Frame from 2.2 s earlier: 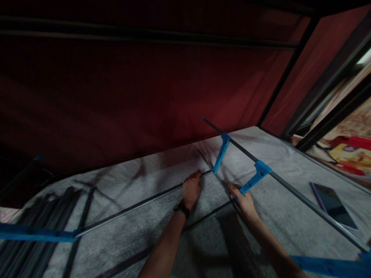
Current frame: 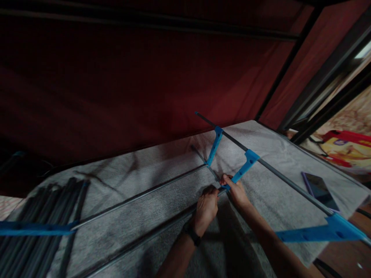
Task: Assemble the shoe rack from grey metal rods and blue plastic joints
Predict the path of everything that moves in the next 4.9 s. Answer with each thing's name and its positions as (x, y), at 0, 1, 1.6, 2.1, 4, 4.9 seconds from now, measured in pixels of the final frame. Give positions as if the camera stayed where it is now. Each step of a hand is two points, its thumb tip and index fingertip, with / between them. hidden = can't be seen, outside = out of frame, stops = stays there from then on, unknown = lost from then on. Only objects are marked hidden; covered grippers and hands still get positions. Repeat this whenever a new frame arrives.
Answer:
rack side frame of grey rods and blue joints: (241, 171) (240, 172) (247, 176) (248, 174) (239, 187) (239, 187)
rack side frame of grey rods and blue joints: (32, 229) (32, 229) (32, 229) (32, 229) (32, 229) outside
grey metal rod: (145, 192) (145, 192) (145, 192) (145, 192) (139, 200) (148, 200)
grey metal rod: (157, 229) (155, 231) (153, 237) (154, 245) (153, 246) (173, 244)
left hand: (216, 197)/(221, 192) (217, 197)/(221, 194) (224, 200)/(226, 196) (231, 219)/(232, 213) (169, 185)/(169, 177) outside
right hand: (224, 176)/(224, 184) (223, 177)/(225, 187) (226, 183)/(230, 191) (226, 181)/(229, 189) (229, 206)/(236, 195) (162, 260)/(157, 258)

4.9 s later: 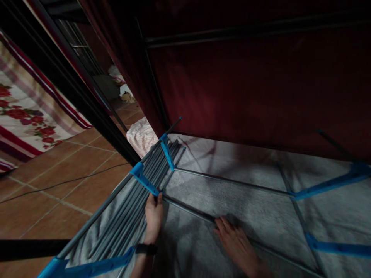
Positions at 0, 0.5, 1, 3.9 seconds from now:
rack side frame of grey rods and blue joints: (342, 249) (342, 249) (342, 249) outside
rack side frame of grey rods and blue joints: (147, 183) (144, 182) (147, 182) (165, 154)
grey metal rod: (229, 228) (229, 232) (218, 251) (194, 231)
left hand: (161, 194)/(161, 192) (161, 193)/(161, 191) (161, 194)/(160, 192) (174, 171)/(168, 173)
right hand: (218, 231)/(212, 226) (211, 227)/(211, 235) (215, 254)/(212, 240) (296, 202)/(292, 196)

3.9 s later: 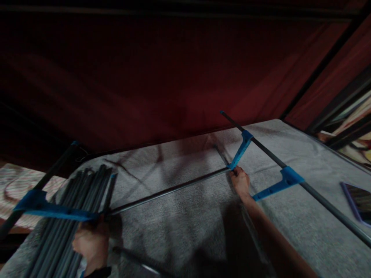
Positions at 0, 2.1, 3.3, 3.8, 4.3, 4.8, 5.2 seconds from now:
rack side frame of grey rods and blue joints: (275, 188) (327, 220) (327, 220) (327, 220) (284, 204) stops
rack side frame of grey rods and blue joints: (58, 214) outside stops
grey metal rod: (171, 190) (185, 192) stops
grey metal rod: (159, 272) (159, 272) (186, 244) (128, 244) (161, 191) (164, 186) (161, 182)
left hand: (104, 216)/(92, 227) (147, 254)/(152, 236) outside/(215, 275) (147, 250)/(168, 212) (185, 192)/(196, 172) (181, 190)/(195, 172) (176, 185)/(191, 169)

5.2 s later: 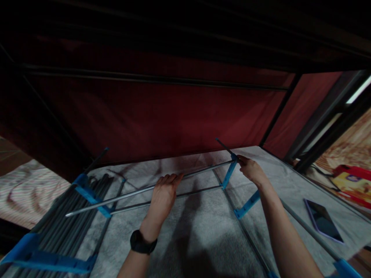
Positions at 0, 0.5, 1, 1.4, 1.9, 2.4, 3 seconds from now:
rack side frame of grey rods and blue joints: (55, 261) (55, 261) (55, 261) (55, 261) (55, 269) (53, 266) (55, 266)
grey metal rod: (159, 185) (159, 185) (166, 182) (170, 179) (177, 172) (175, 170) (178, 173)
left hand: (171, 185)/(183, 175) (171, 187)/(183, 175) (173, 185)/(181, 180) (174, 184)/(178, 176) (102, 171)/(103, 167) (84, 187)/(94, 179) (91, 184)/(92, 171)
right hand: (240, 164)/(234, 158) (238, 163)/(234, 158) (224, 168)/(219, 162) (220, 167)/(218, 166) (222, 165)/(219, 165) stops

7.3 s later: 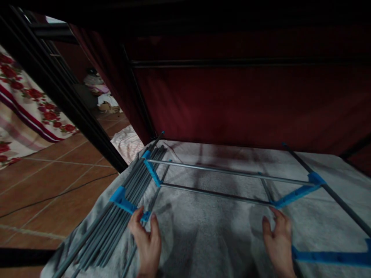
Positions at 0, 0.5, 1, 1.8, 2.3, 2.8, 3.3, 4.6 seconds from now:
rack side frame of grey rods and blue joints: (330, 257) (330, 257) (330, 257) (330, 257) (330, 257) (330, 257) (341, 253) (332, 256)
rack side frame of grey rods and blue joints: (129, 206) (128, 205) (127, 205) (129, 204) (139, 185) (146, 194) stops
grey metal rod: (223, 171) (229, 172) (229, 175) (231, 176) (214, 172) (206, 171) (206, 170) (225, 159)
right hand: (267, 219)/(270, 208) (226, 174)/(222, 168) (220, 174)/(221, 177) (220, 173)/(220, 177) (252, 176)/(248, 169) (296, 200)/(309, 196) (302, 181)/(296, 179) (274, 201)/(276, 196)

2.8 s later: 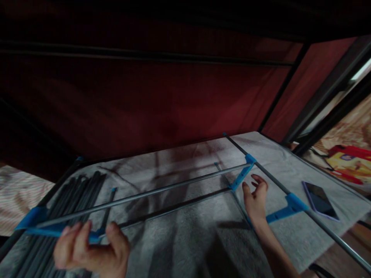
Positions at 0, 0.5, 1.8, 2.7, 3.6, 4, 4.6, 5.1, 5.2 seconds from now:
rack side frame of grey rods and blue joints: (279, 214) (278, 213) (274, 214) (269, 207) (266, 200) (267, 197) (266, 195) stops
grey metal rod: (177, 207) (177, 207) (172, 209) (183, 200) (182, 196) stops
grey metal rod: (162, 189) (160, 189) (175, 173) stops
right hand: (245, 184)/(251, 176) (244, 165)/(240, 164) (231, 188)/(231, 182) (232, 183)/(232, 181) (231, 180)/(231, 179) stops

